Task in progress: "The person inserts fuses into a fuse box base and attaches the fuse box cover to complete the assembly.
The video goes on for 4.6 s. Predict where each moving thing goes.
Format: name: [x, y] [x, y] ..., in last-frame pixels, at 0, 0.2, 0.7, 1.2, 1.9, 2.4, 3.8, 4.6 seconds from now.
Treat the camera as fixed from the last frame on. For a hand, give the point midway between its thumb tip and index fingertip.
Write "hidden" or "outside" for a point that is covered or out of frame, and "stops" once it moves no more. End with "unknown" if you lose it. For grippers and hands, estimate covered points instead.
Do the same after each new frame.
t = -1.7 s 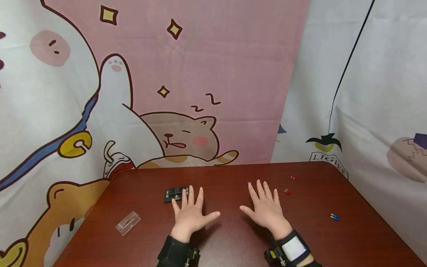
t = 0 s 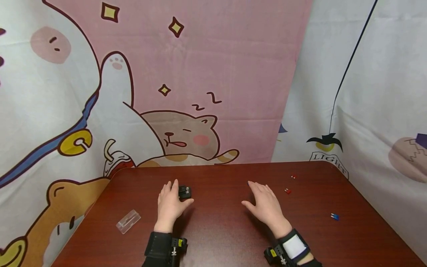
black fuse box base: [181, 193] [181, 193] [181, 193] [181, 193] [179, 192] [179, 192] [194, 192] [218, 196]
left hand: [182, 192] [180, 193] [176, 194] [172, 193] [170, 195] [169, 197] [186, 197] [209, 201]
right hand: [246, 194] [245, 195] [239, 198] [230, 199] [222, 202] [217, 201] [211, 196] [225, 199]

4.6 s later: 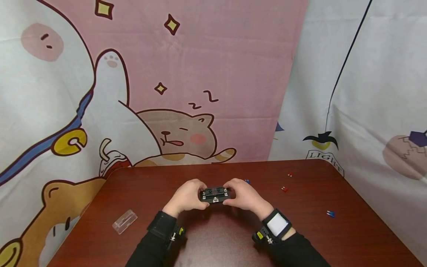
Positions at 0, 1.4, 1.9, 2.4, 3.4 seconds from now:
black fuse box base: [215, 195] [227, 207] stops
left hand: [206, 200] [218, 213] stops
right hand: [222, 197] [235, 212] [235, 212] [236, 209] [296, 198]

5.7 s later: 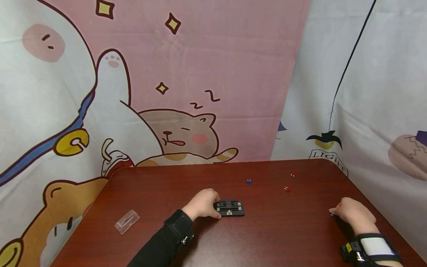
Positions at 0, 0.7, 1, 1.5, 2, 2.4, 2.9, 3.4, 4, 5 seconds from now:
blue blade fuse: [333, 214] [332, 213] [315, 204] hidden hidden hidden hidden hidden hidden hidden
right hand: [337, 216] [333, 214] [318, 203] [274, 195] [249, 195] [237, 198] [227, 199] [221, 201] stops

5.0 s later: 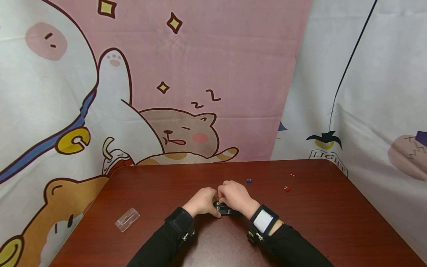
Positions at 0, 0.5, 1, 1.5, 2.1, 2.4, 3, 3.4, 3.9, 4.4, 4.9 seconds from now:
right hand: [219, 201] [218, 202] [219, 204] [219, 203] [232, 195] [241, 190] [249, 184] stops

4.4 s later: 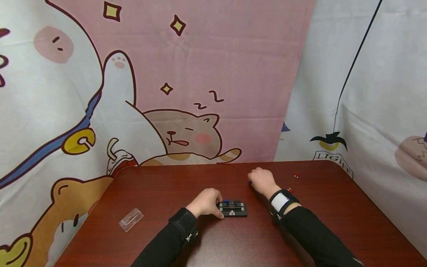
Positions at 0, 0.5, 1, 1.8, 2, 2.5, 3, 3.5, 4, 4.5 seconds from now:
blue blade fuse: [250, 183] hidden hidden hidden hidden hidden [244, 186] [237, 190] [231, 195] [227, 199]
right hand: [252, 184] [252, 183] [252, 181] [252, 181] [254, 180] [252, 180] [244, 186] [236, 190] [230, 195] [226, 200]

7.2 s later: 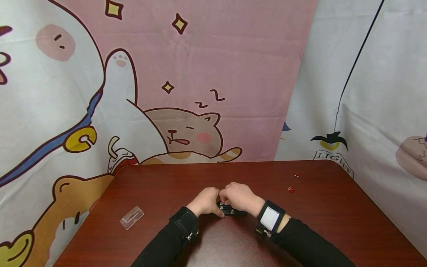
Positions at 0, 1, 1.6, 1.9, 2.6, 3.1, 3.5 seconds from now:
right hand: [224, 205] [235, 199] [257, 195] [269, 191] [295, 193] stops

